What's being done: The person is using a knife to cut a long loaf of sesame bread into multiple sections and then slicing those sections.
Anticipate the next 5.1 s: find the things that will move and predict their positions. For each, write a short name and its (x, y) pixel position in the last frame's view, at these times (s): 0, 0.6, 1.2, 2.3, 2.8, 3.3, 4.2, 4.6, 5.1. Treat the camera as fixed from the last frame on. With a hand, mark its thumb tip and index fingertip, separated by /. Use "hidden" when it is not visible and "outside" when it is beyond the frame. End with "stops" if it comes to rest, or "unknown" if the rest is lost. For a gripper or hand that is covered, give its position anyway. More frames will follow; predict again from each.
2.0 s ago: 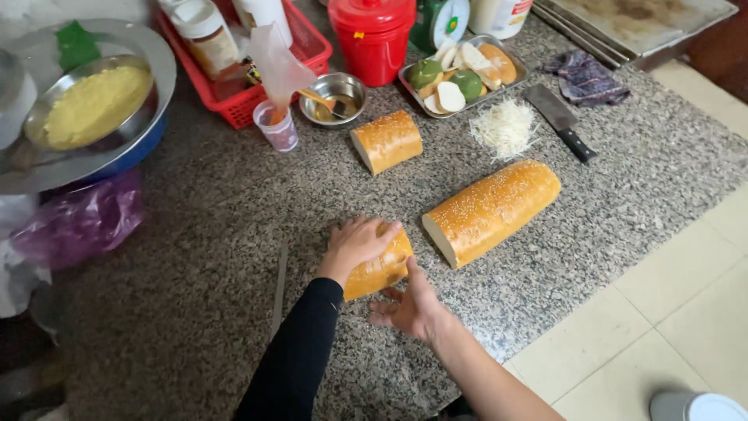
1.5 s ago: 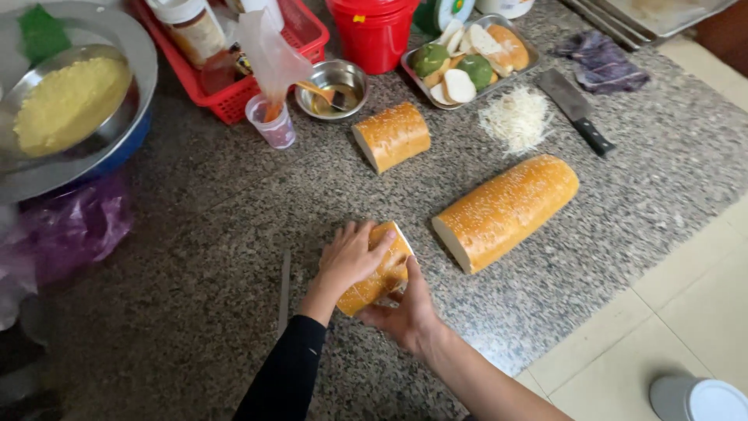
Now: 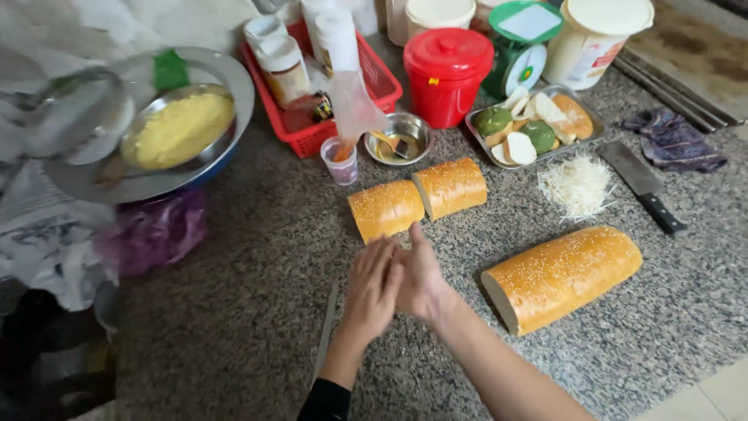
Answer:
long serrated bread knife: (321, 351) (321, 351) (321, 351) (300, 379) (334, 374) (492, 315) (493, 303) (495, 303) (499, 306)
sesame loaf with rounded end: (561, 276) (561, 276) (549, 263) (466, 277) stops
left hand: (398, 265)/(390, 237) (469, 289)/(447, 268) (504, 323)/(472, 307) (324, 420)/(297, 412) (348, 401)/(335, 407) (514, 344)/(484, 340) (515, 335)/(484, 324) stops
right hand: (415, 222)/(369, 240) (600, 223)/(571, 239) (584, 231)/(549, 238) (489, 283)/(477, 311) (530, 276)/(517, 288) (558, 296)/(562, 302) (556, 334)/(558, 308) stops

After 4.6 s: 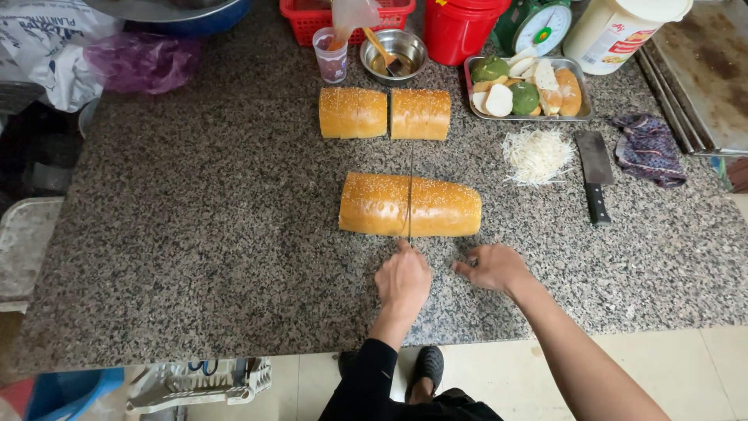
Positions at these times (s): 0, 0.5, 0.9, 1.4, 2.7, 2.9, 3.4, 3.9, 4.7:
left hand: (415, 252)/(397, 240) (416, 253)/(398, 240) (417, 255)/(397, 241) (417, 253)/(403, 250) (416, 254)/(403, 246) (415, 254)/(400, 245) (418, 253)/(405, 250) (416, 252)/(403, 249) (417, 261)/(399, 256)
right hand: (451, 266)/(469, 257) (449, 266)/(469, 259) (448, 267)/(467, 258) (424, 231)/(445, 195) (411, 241)/(413, 171) stops

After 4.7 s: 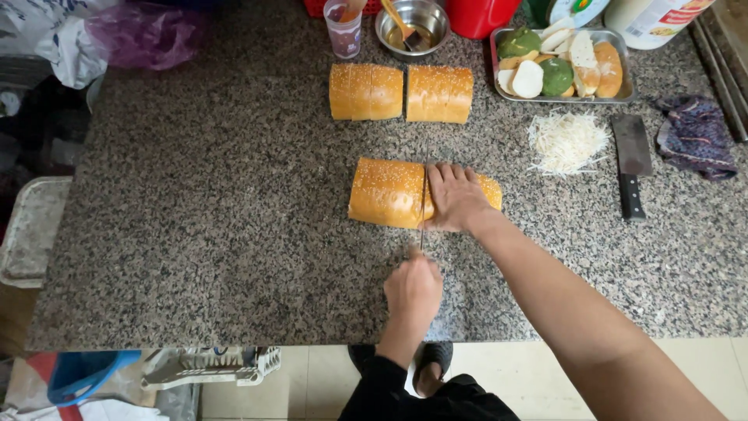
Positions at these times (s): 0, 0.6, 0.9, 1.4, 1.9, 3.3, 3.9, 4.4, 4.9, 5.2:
long serrated bread knife: (422, 229) (421, 223) (420, 239) (421, 237) (421, 228) (414, 233) (411, 266) (410, 264) (409, 271) (382, 309)
left hand: (429, 257)/(411, 250) (429, 255)/(418, 258) (426, 268)/(409, 262) (427, 269)/(413, 264) (427, 257)/(415, 257) (422, 259)/(410, 261) (423, 306)/(410, 304) (417, 304)/(403, 302) (419, 318)/(404, 313) (398, 354)/(389, 348)
right hand: (421, 233)/(430, 161) (423, 233)/(431, 161) (423, 234)/(429, 161) (423, 234)/(429, 161) (423, 234)/(430, 163) (422, 233)/(427, 163) (425, 234)/(427, 162) (423, 235)/(427, 163) (424, 234)/(429, 162) (424, 195)/(453, 159)

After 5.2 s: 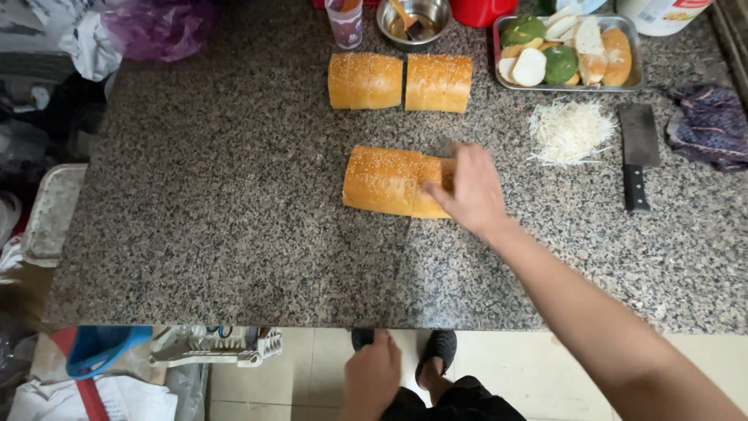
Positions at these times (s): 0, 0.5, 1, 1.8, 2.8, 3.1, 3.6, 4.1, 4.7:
long serrated bread knife: (380, 298) (389, 243) (372, 235) (353, 212) (367, 198) (381, 198) (382, 199) (362, 207) (363, 206)
sesame loaf with rounded end: (415, 185) (424, 183) (462, 179) (468, 186) stops
left hand: (393, 343)/(386, 337) (395, 293)/(387, 297) (374, 282)/(366, 288) (359, 242)/(350, 238) (366, 232)/(356, 224) (383, 228)/(373, 222) (383, 234)/(371, 225) (361, 237)/(352, 230) (362, 237)/(350, 226)
right hand: (421, 186)/(451, 151) (466, 193)/(448, 204) (482, 170)/(460, 170) (420, 185)/(431, 175) (401, 191)/(417, 175) (408, 190)/(415, 177) (404, 194)/(419, 182) (363, 218)/(385, 142) (365, 223)/(380, 148)

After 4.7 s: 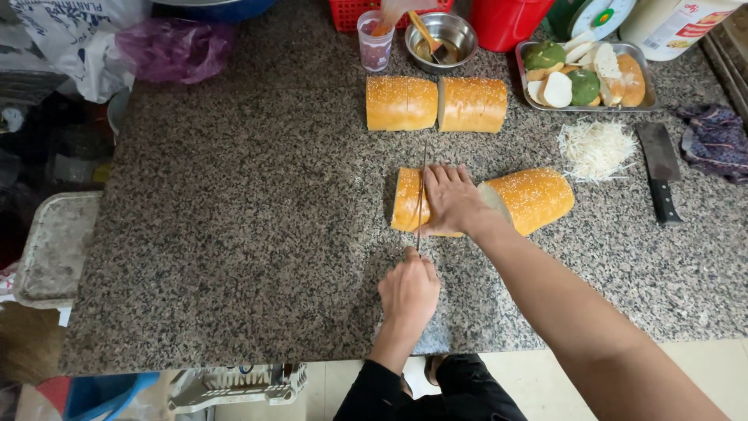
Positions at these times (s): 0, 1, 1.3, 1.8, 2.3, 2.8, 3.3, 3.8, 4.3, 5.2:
long serrated bread knife: (420, 225) (417, 230) (414, 243) (414, 242) (414, 236) (413, 238) (411, 250) stops
left hand: (423, 256)/(404, 246) (422, 259)/(410, 258) (419, 274)/(404, 265) (420, 274)/(410, 277) (421, 267)/(409, 265) (421, 266)/(412, 267) (420, 279)/(403, 275) (416, 290)/(405, 291) (417, 281)/(409, 285) (416, 282)/(402, 283)

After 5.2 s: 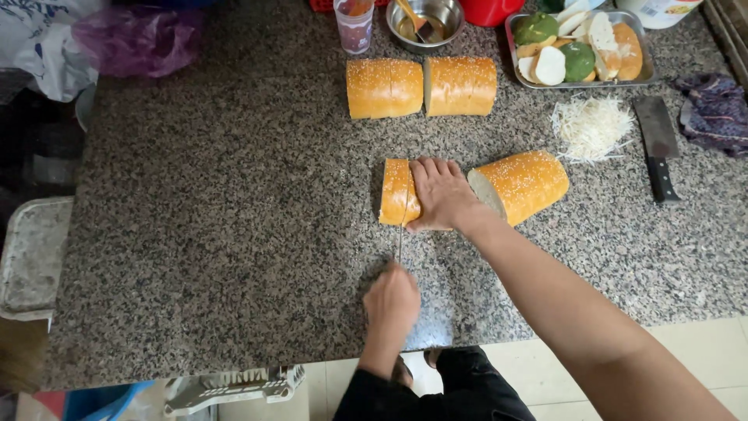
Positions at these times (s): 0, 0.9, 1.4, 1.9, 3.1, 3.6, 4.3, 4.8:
long serrated bread knife: (401, 243) (398, 253) (391, 265) (385, 299) (432, 208) stops
left hand: (409, 274)/(395, 276) (406, 291)/(396, 297) (399, 309)/(388, 306) (398, 347)/(386, 344) (441, 247)/(424, 239) (444, 244)/(424, 235) stops
right hand: (410, 233)/(414, 159) (407, 238)/(415, 154) (415, 243)/(436, 168) (441, 246)/(482, 175) (437, 248)/(465, 176) (445, 249)/(470, 177) (434, 234)/(438, 151) (433, 231)/(440, 151)

